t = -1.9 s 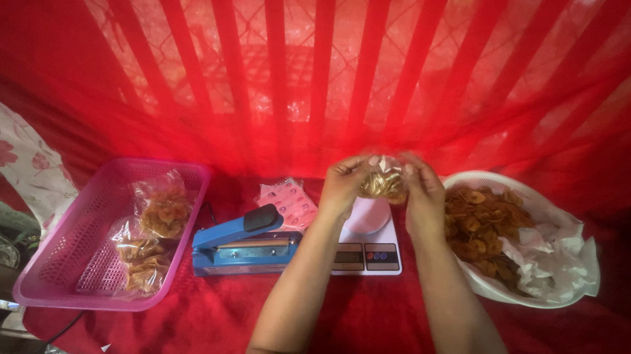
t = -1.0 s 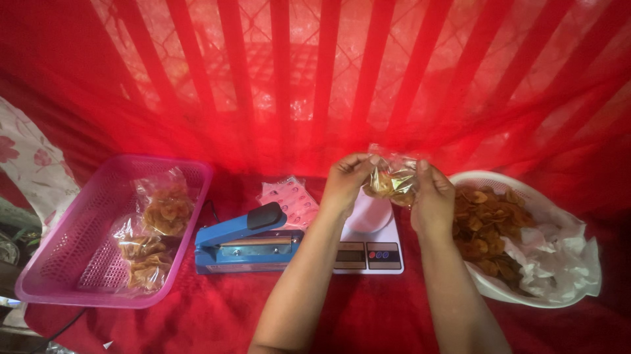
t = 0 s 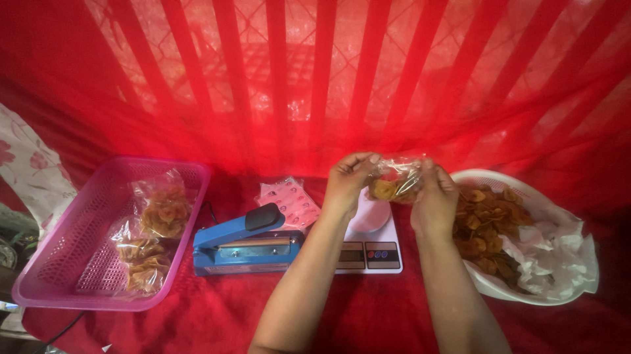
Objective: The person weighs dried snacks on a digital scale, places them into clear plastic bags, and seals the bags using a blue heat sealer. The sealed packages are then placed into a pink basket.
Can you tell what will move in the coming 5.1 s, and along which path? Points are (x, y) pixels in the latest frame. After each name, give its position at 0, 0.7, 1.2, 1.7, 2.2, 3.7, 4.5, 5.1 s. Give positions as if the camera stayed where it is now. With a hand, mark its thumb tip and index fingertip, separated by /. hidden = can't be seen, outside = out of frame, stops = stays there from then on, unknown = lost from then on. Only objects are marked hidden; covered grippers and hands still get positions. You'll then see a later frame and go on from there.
clear plastic bag of dried chips: (396, 181) (383, 183) (380, 190) (384, 185) (376, 192) (244, 216) stops
left hand: (374, 160)/(377, 157) (371, 157)/(374, 153) (365, 159)/(368, 157) (368, 156)/(371, 154) (359, 176)/(360, 172) (251, 267)/(240, 252) (252, 260)/(241, 247) (256, 262)/(233, 249)
right hand: (429, 160)/(417, 168) (401, 170)/(398, 163) (401, 171)/(392, 167) (409, 169)/(401, 166) (402, 172)/(391, 170) (277, 269)/(257, 259) (280, 266)/(260, 251) (272, 263)/(250, 238)

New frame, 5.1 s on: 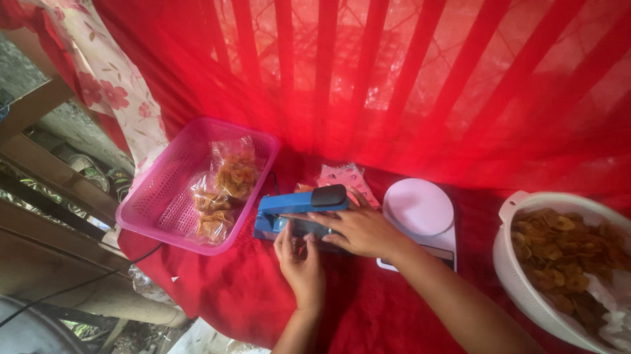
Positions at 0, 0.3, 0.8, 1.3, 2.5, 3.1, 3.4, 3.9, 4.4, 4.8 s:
right hand: (325, 241)/(310, 214) (315, 241)/(300, 213) (308, 232)/(288, 211) (311, 222)/(298, 200) (341, 227)/(333, 210) (346, 225)/(335, 212) (346, 226)/(334, 213) (347, 229)/(334, 214) (339, 210)/(322, 198) (339, 217)/(324, 206)

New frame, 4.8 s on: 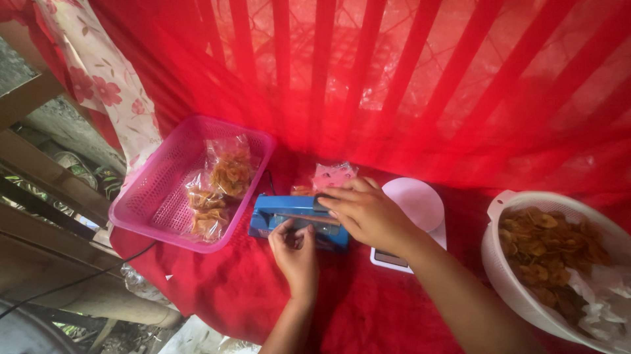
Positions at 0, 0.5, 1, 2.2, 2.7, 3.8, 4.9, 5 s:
clear plastic bag of dried chips: (303, 195) (307, 197) (307, 197) (306, 197) (304, 195) (417, 206) (221, 133) (219, 142)
left hand: (310, 227)/(292, 221) (307, 229)/(283, 223) (303, 228)/(311, 233) (312, 226)/(318, 234) (311, 220)/(318, 229) (411, 200)/(414, 194) (193, 120)/(198, 127) (196, 120)/(192, 123)
right hand: (336, 214)/(321, 203) (341, 228)/(328, 211) (339, 227)/(330, 212) (339, 225)/(329, 211) (335, 213)/(323, 200) (421, 203)/(412, 196) (451, 193)/(435, 187) (443, 194)/(432, 190)

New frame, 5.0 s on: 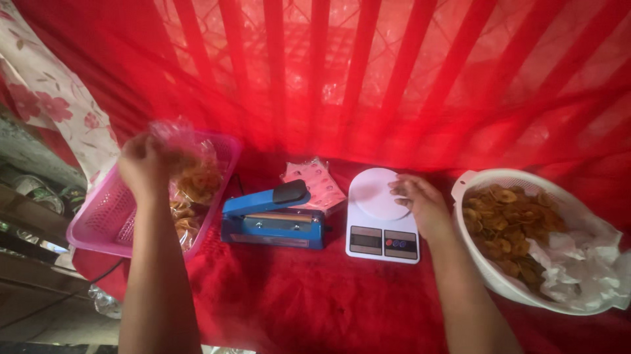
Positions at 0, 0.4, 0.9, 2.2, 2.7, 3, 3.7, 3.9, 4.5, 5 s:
clear plastic bag of dried chips: (179, 150) (171, 166) stops
small clear plastic bag: hidden hidden (360, 197) (387, 180) (410, 168) (416, 178) (414, 187) stops
left hand: (151, 130)/(148, 134) (272, 135)/(266, 117) (357, 148)/(358, 136) (377, 180)/(376, 175) (411, 180)/(420, 171) (418, 176)/(424, 173) (410, 188)/(417, 172) (416, 192)/(421, 176) (406, 184)/(412, 162) (409, 186)/(417, 166)
right hand: (409, 182)/(399, 179) (346, 215)/(333, 206) (356, 205)/(350, 203) (403, 179)/(409, 171) (505, 180)/(505, 184) (512, 187)/(515, 186) (425, 180)/(421, 171) (428, 188)/(427, 179) (513, 195)/(515, 197) (520, 186)/(514, 191)

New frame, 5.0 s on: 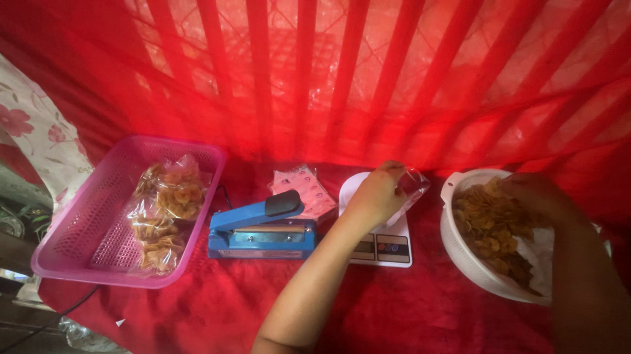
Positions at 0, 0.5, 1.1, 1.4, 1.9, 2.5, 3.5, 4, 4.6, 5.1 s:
golden dried chip: (496, 186) (474, 178) hidden hidden hidden hidden hidden hidden hidden hidden
left hand: (400, 189)/(406, 169) (401, 192)/(405, 173) (402, 191)/(399, 166) (394, 186)/(396, 161) (391, 184)/(393, 159) (387, 180)/(391, 155) (393, 186)/(398, 162) (400, 192)/(402, 168) (394, 187)/(399, 164) (398, 191)/(402, 169)
right hand: (502, 184)/(496, 189) (483, 175)/(478, 177) (460, 163)/(454, 151) (495, 198)/(495, 193) (499, 196)/(496, 195) (501, 194)/(495, 191) (488, 193)/(484, 195) (470, 174)/(467, 175) (482, 177)/(479, 171) (478, 199)/(480, 198)

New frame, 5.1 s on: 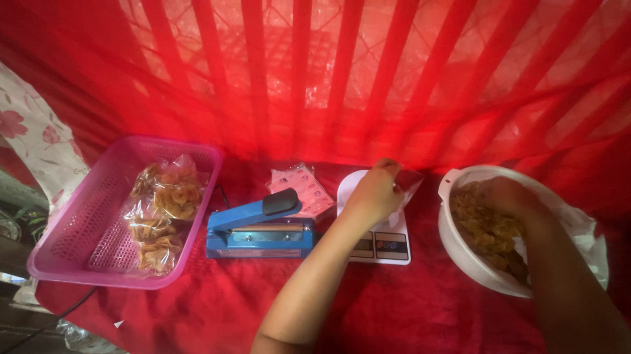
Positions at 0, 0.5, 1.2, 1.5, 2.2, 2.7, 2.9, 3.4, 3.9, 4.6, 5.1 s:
golden dried chip: hidden (476, 184) (419, 182) (415, 174) hidden hidden hidden hidden hidden hidden hidden
left hand: (397, 190)/(400, 168) (395, 188)/(399, 167) (410, 193)/(405, 171) (398, 193)/(399, 168) (397, 190)/(399, 166) (400, 191)/(401, 165) (402, 197)/(403, 175) (397, 190)/(398, 164) (404, 195)/(403, 169) (393, 187)/(393, 159) (396, 187)/(394, 160)
right hand: (476, 197)/(478, 196) (487, 187)/(484, 189) (417, 173)/(412, 174) (414, 169)/(410, 164) (488, 196)/(492, 194) (495, 192)/(491, 189) (461, 174)/(458, 170) (473, 177)/(477, 176) (468, 176)/(465, 177) (491, 211)/(484, 203) (480, 196)/(479, 185)

